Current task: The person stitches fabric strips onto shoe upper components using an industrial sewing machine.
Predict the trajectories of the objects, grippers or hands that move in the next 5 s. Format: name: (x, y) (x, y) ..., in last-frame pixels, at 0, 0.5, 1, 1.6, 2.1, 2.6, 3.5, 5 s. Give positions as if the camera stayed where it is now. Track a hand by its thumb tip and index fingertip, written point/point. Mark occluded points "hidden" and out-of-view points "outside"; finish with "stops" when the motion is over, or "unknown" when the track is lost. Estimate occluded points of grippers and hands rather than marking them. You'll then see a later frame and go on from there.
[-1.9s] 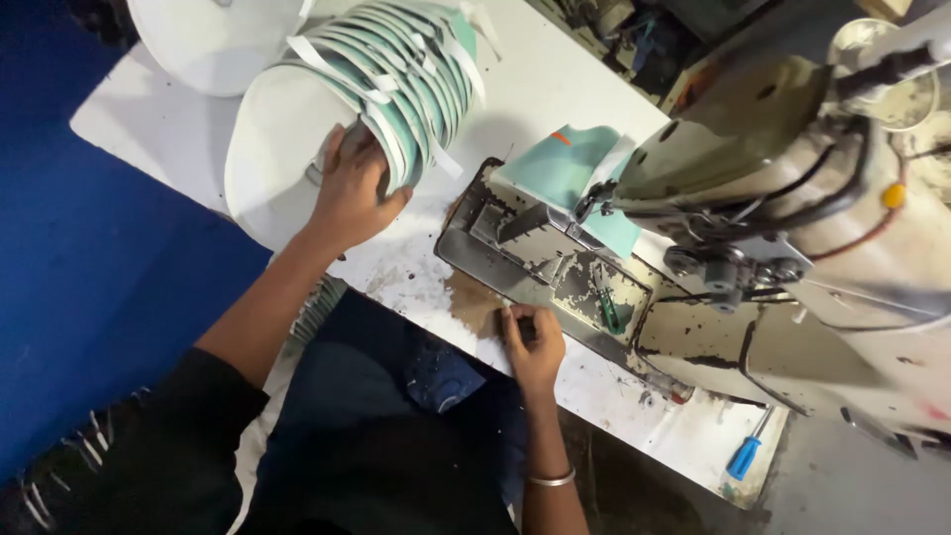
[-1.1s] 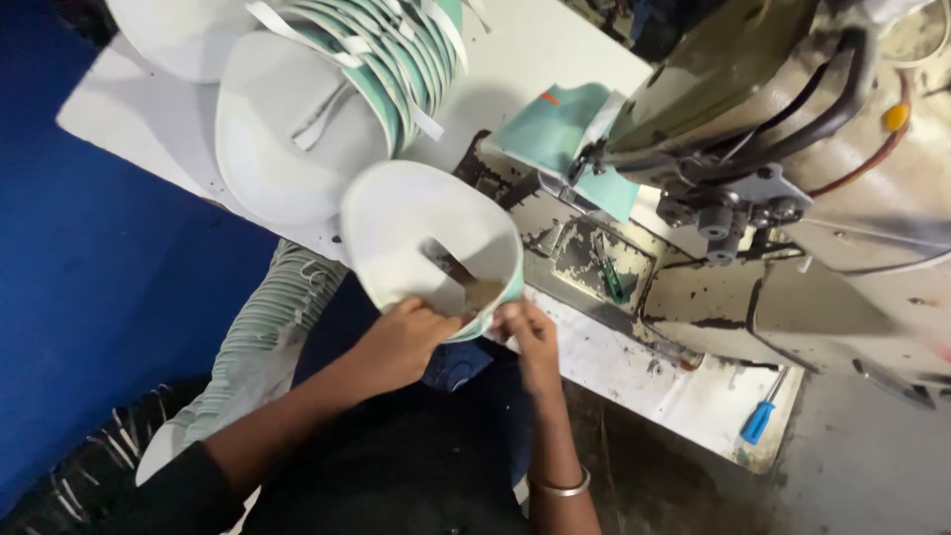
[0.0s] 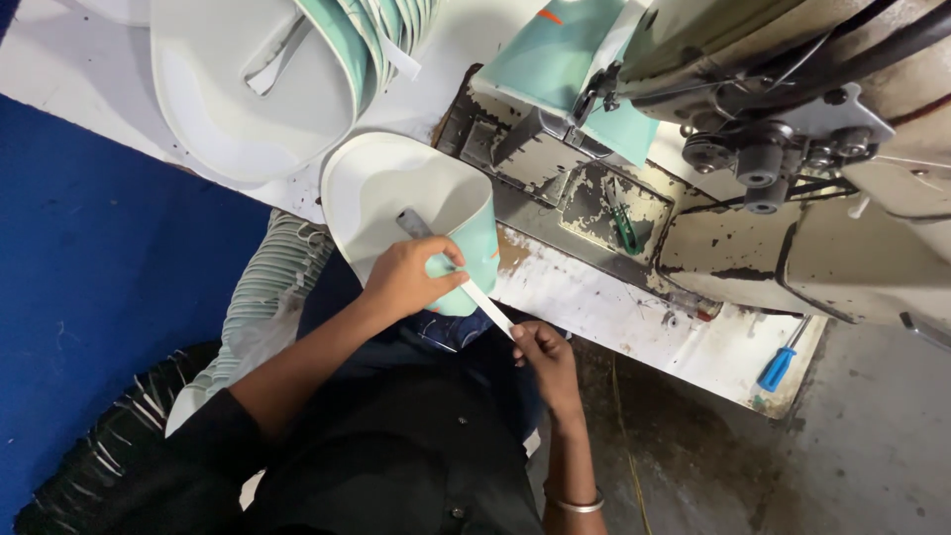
mint green shoe upper with white strip: (565, 67) (565, 67) (565, 67) (565, 67) (565, 67) outside hidden hidden
mint green shoe upper with white strip: (416, 220) (485, 316) (570, 231) (592, 133) (594, 116) (594, 116) (582, 100) (552, 126)
left hand: (464, 280)/(457, 267) (484, 358)/(469, 329) (555, 243)/(557, 178) (576, 157)/(575, 98) (592, 118)/(576, 66) (631, 23)/outside (571, 109)/(580, 55) (550, 166)/(557, 107)
right hand: (516, 330)/(512, 338) (501, 351)/(527, 274) (587, 212)/(598, 205) (616, 123)/(625, 117) (627, 195)/(653, 186) (693, 179)/(698, 178) (679, 174)/(699, 163) (576, 168)/(617, 136)

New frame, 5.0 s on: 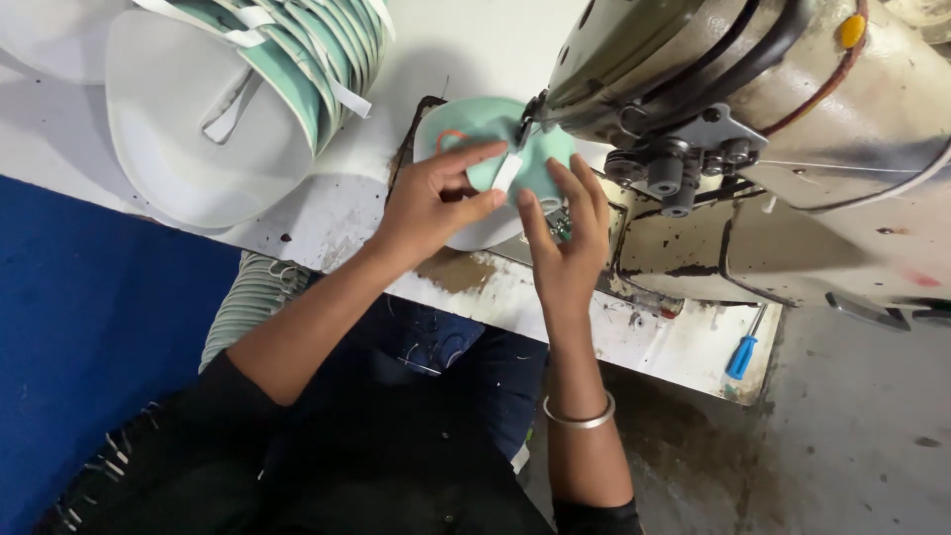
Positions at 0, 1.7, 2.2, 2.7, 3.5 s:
mint green shoe upper with white strip: (498, 163) (516, 168) (520, 172) (509, 160) (511, 160)
left hand: (501, 198)/(503, 145) (527, 141)/(523, 125) (525, 136)/(518, 117) (510, 131)/(499, 113) (481, 197)/(502, 161)

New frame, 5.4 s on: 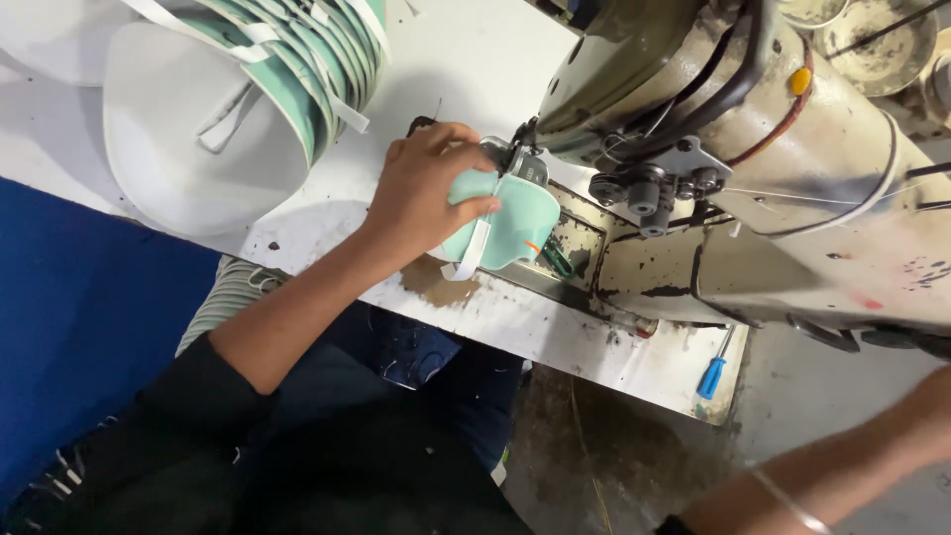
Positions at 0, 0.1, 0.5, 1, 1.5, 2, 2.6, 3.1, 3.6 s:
mint green shoe upper with white strip: (498, 215) (495, 216) (491, 211) (485, 215) (483, 215) (480, 205) (490, 200) (485, 195) (477, 198)
left hand: (493, 209)/(484, 176) (491, 209)/(482, 172) (492, 206)/(489, 168) (490, 194)/(485, 175) (490, 190)/(487, 174) (492, 181)/(484, 159) (477, 186)/(468, 135) (468, 210)/(488, 179) (485, 214)/(481, 183)

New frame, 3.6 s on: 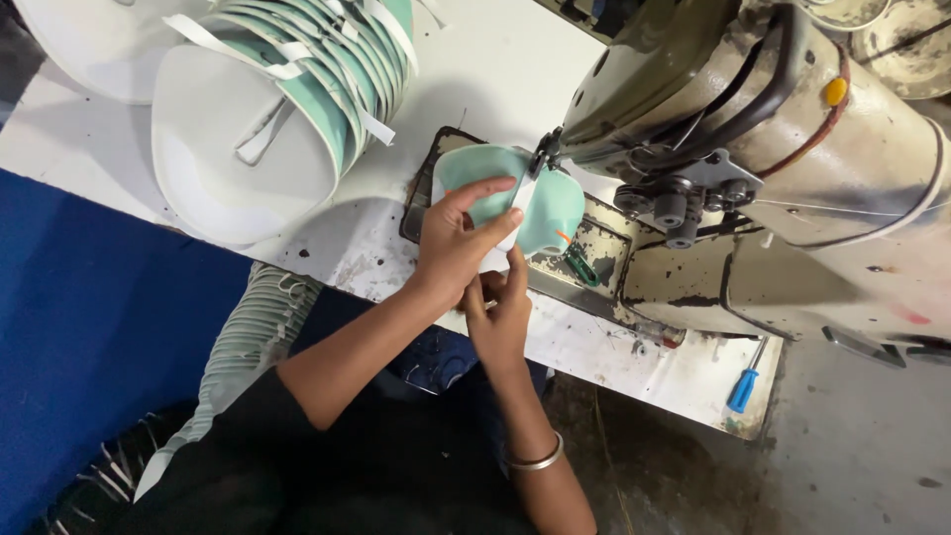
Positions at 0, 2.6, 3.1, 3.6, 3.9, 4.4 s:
mint green shoe upper with white strip: (508, 201) (527, 175) (517, 168) (510, 170) (526, 166) (525, 146)
left hand: (517, 217)/(513, 186) (525, 152)/(508, 152) (516, 145)/(495, 152) (496, 229)/(487, 216) (480, 169)/(512, 140) (478, 171)/(507, 145)

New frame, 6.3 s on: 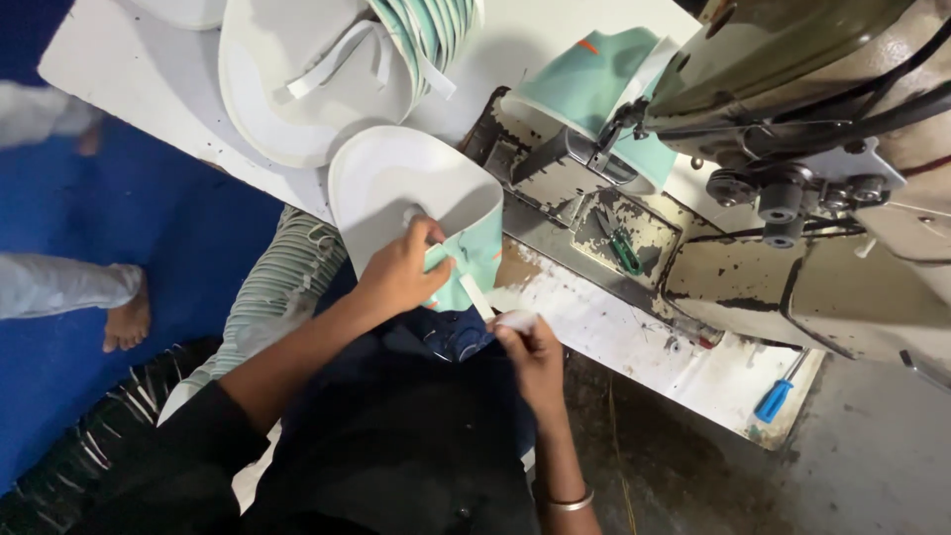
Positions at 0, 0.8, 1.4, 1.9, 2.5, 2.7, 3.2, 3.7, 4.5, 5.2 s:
mint green shoe upper with white strip: (594, 101) (594, 101) (594, 101) (594, 101) (634, 39) (644, 20) (666, 22) hidden hidden hidden
mint green shoe upper with white strip: (419, 215) (459, 246) (569, 245) (599, 161) (589, 144) (589, 144) (589, 144) (597, 128) (574, 142) (572, 132)
green thread snips: (620, 245) (620, 245) hidden hidden (635, 233) (664, 229) hidden hidden (692, 187) (692, 187)
left hand: (452, 264)/(439, 239) (478, 318)/(473, 303) (563, 265)/(571, 197) (592, 178)/(604, 115) (627, 60)/(603, 13) (637, 60)/outside (667, 35)/outside (605, 133)/(605, 92) (581, 178)/(600, 140) (582, 160)/(593, 111)
right hand: (502, 328)/(503, 323) (515, 325)/(545, 268) (600, 235)/(604, 225) (631, 151)/(664, 135) (623, 232)/(649, 223) (654, 229)/(669, 220) (681, 151)/(687, 147) (686, 206)/(691, 192) (555, 266)/(581, 271) (613, 168)/(639, 141)

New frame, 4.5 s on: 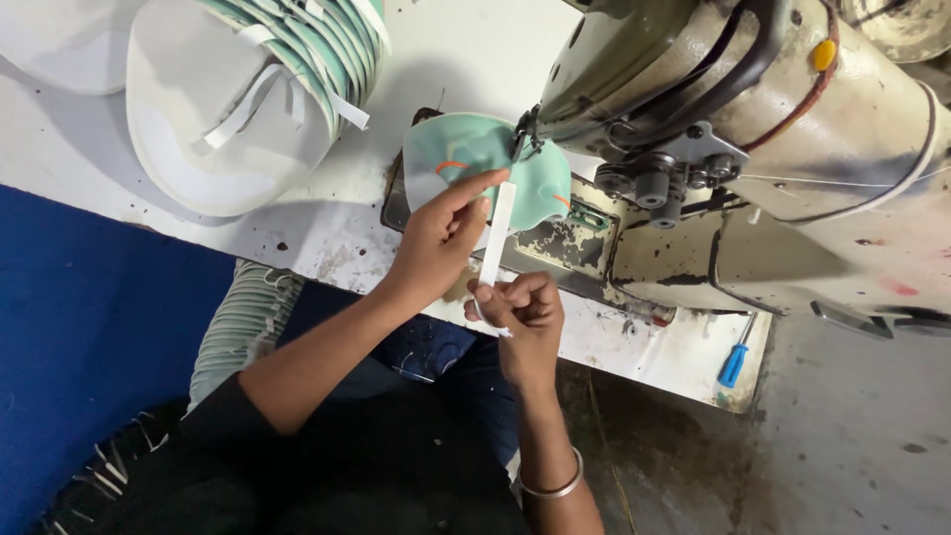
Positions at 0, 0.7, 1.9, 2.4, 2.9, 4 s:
mint green shoe upper with white strip: (487, 175) (484, 167) (499, 185) (498, 176) (504, 173) (517, 156)
left hand: (493, 211)/(504, 173) (493, 194)/(497, 147) (549, 126)/(546, 106) (513, 140)/(505, 120) (512, 130)/(502, 113) (478, 173)/(502, 139)
right hand: (486, 294)/(512, 295) (521, 197)/(541, 170) (941, 374)/(945, 363) unknown

